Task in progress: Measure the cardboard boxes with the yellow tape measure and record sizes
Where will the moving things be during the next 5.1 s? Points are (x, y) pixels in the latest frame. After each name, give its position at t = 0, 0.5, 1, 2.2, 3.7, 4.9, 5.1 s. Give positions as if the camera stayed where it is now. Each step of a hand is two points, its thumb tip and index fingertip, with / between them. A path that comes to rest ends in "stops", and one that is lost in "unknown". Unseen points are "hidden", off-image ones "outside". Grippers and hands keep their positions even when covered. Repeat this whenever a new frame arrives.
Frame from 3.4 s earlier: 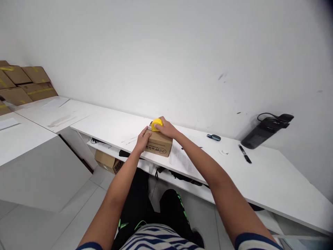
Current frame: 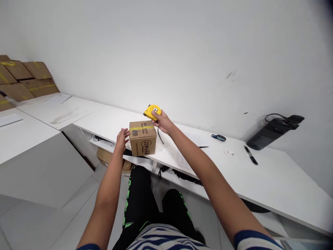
small cardboard box with yellow tape: (143, 138) (148, 144) (148, 139) (149, 139) (153, 124) stops
yellow tape measure: (152, 112) (136, 124) (163, 125) (162, 124) (186, 133) stops
thin black pen: (202, 147) (202, 147) (202, 147) (202, 147) (202, 147) (218, 147) (217, 148)
left hand: (124, 127)/(129, 130) (139, 131)/(137, 125) (136, 129)/(136, 124) (138, 129)/(136, 124) (184, 122)/(188, 128) (186, 124)/(189, 129) (186, 124)/(189, 129)
right hand: (151, 110)/(154, 111) (135, 129)/(135, 122) (163, 130)/(163, 122) (160, 129)/(161, 122) (210, 141)/(208, 137) (204, 142)/(208, 150) (204, 142)/(209, 151)

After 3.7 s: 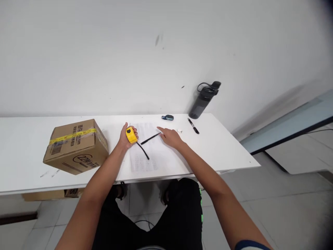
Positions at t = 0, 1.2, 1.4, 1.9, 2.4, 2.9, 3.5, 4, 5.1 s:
thin black pen: (151, 138) (167, 139) (167, 139) (167, 138) (168, 138) (168, 138) (168, 137) (168, 137) (161, 138)
right hand: (159, 133)/(156, 129) (154, 139)/(160, 146) (154, 139)/(161, 146) (154, 139)/(159, 146) (155, 138)/(158, 145) (155, 137)/(158, 145) (155, 137)/(159, 145) (155, 136)/(157, 145) (164, 134)/(162, 128)

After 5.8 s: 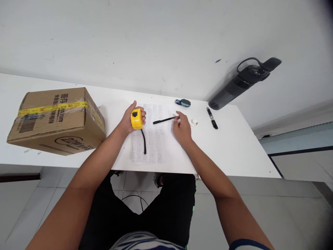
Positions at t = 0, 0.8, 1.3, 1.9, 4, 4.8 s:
small cardboard box with yellow tape: (58, 121) (58, 121) (58, 121) (58, 121) (86, 141) (87, 142)
yellow tape measure: (137, 119) (140, 123) (117, 167) outside (5, 102) (14, 103)
thin black pen: (166, 119) (161, 120) (158, 129) (149, 157) stops
left hand: (137, 99)/(141, 110) (141, 102)/(144, 115) (97, 123)/(126, 145) outside (38, 136)/(34, 128) (32, 121)/(35, 114)
right hand: (176, 119)/(176, 111) (168, 121)/(167, 114) (155, 136)/(159, 115) outside outside/(27, 105) (9, 117)/(29, 103)

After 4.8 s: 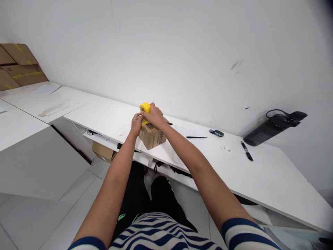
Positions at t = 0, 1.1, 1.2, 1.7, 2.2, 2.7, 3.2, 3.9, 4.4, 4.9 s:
yellow tape measure: (145, 108) (164, 128) (165, 128) (165, 128) (165, 128) (165, 128) (173, 126) (176, 125) (178, 128) (185, 134)
right hand: (142, 113)/(148, 109) (161, 134)/(167, 130) (161, 133)/(167, 130) (161, 133)/(166, 126) (161, 133)/(166, 125) (161, 133)/(166, 125) (168, 128)/(175, 122) (171, 128)/(177, 124) (172, 130)/(180, 125) (180, 136)/(187, 131)

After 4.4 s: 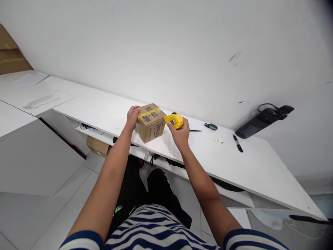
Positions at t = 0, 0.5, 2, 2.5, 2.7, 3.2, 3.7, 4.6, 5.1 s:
small cardboard box with yellow tape: (150, 123) (150, 122) hidden (141, 130) (140, 127) (140, 124) (140, 124) (141, 120) (149, 108)
yellow tape measure: (174, 121) (181, 127) (150, 109) (131, 109) (144, 111) (163, 116) (163, 116) (141, 114) (184, 130)
right hand: (169, 123)/(177, 118) (176, 129)/(183, 123) (147, 113)/(152, 106) (130, 112)/(129, 103) (143, 115)/(141, 107) (162, 120)/(159, 112) (162, 120)/(160, 110) (140, 119)/(139, 107) (179, 134)/(185, 124)

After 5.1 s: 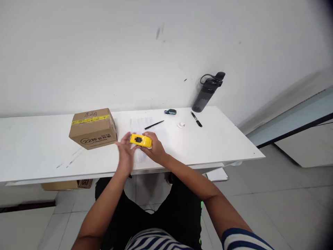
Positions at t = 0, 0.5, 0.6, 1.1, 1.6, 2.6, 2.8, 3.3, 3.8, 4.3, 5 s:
yellow tape measure: (141, 141) (136, 126) (137, 126) (138, 127) stops
thin black pen: (154, 124) (151, 125) (152, 125) (169, 133) (168, 134) (169, 134) (170, 133) (170, 134) (171, 133) (171, 133) hidden
left hand: (110, 139)/(126, 131) (135, 118)/(139, 120) (134, 117)/(139, 120) (138, 118)/(140, 120) stops
right hand: (137, 148)/(139, 133) (160, 123)/(156, 121) (160, 122)/(158, 122) (160, 127)/(157, 134) (155, 133)/(162, 139) stops

